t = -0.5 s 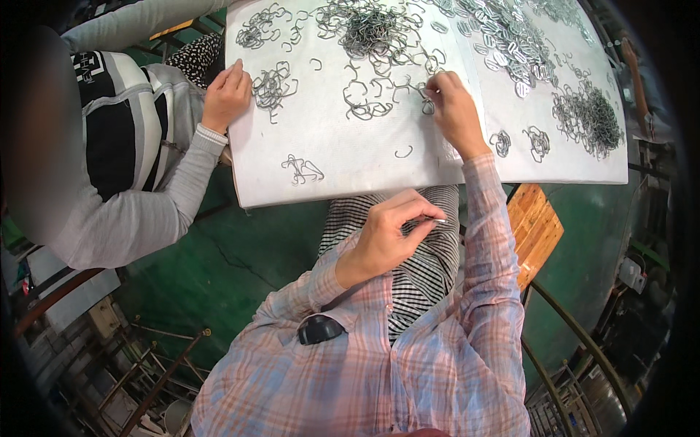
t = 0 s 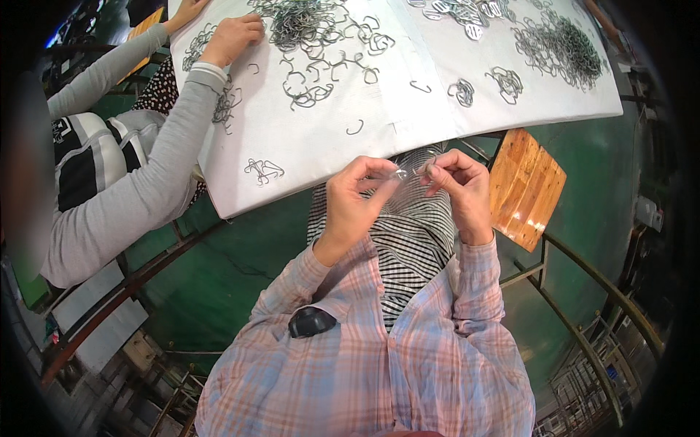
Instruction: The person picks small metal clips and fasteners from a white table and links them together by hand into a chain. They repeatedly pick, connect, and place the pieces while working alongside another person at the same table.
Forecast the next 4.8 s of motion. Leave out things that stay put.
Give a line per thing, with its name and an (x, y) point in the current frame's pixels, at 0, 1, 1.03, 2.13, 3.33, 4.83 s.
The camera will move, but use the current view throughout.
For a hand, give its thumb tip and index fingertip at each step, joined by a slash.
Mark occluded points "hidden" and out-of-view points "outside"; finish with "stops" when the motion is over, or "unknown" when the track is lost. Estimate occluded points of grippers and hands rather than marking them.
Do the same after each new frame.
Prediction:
chain of linked metal clips: (400, 175) (404, 182) (404, 183) (401, 189) (391, 195) (405, 177)
left hand: (395, 183)/(392, 167) (430, 23)/(423, 14) (430, 29)/(423, 19) (394, 194)/(391, 185) (382, 200)/(382, 191) (382, 97)/(389, 86)
right hand: (427, 169)/(428, 166) (407, 195)/(411, 192) (407, 194)/(412, 190) (354, 86)/(350, 81) (399, 98)/(402, 94) (411, 195)/(417, 193)

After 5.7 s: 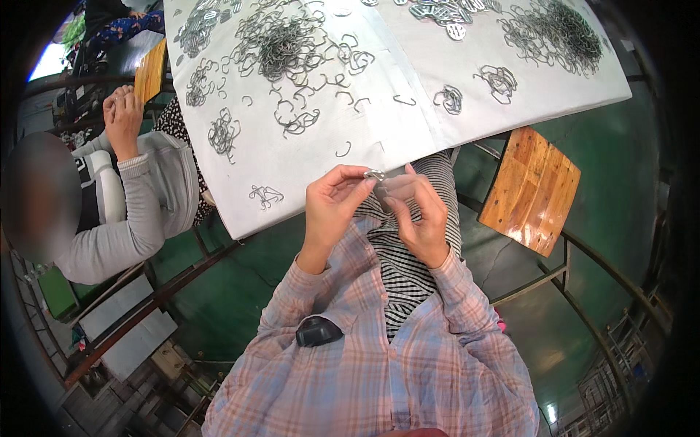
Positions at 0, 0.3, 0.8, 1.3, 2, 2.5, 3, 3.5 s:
chain of linked metal clips: (380, 186) (381, 193) (373, 199) (374, 205) (385, 204) (389, 195) (385, 199) (391, 202)
curved wire hook: hidden hidden hidden (366, 97) (394, 105) hidden hidden hidden
left hand: (370, 183)/(368, 170) (370, 200)/(370, 190) (367, 204)/(366, 194) (369, 210)/(368, 200) (377, 209)/(377, 199) (380, 201)/(374, 190) (398, 27)/(392, 21) (394, 143)/(390, 132)
right hand: (390, 198)/(394, 195) (391, 197)/(391, 189) (357, 109)/(336, 109) (372, 92)/(371, 88) (396, 114)/(396, 106) (395, 200)/(400, 193) (387, 212)/(393, 208) (391, 201)/(394, 195)

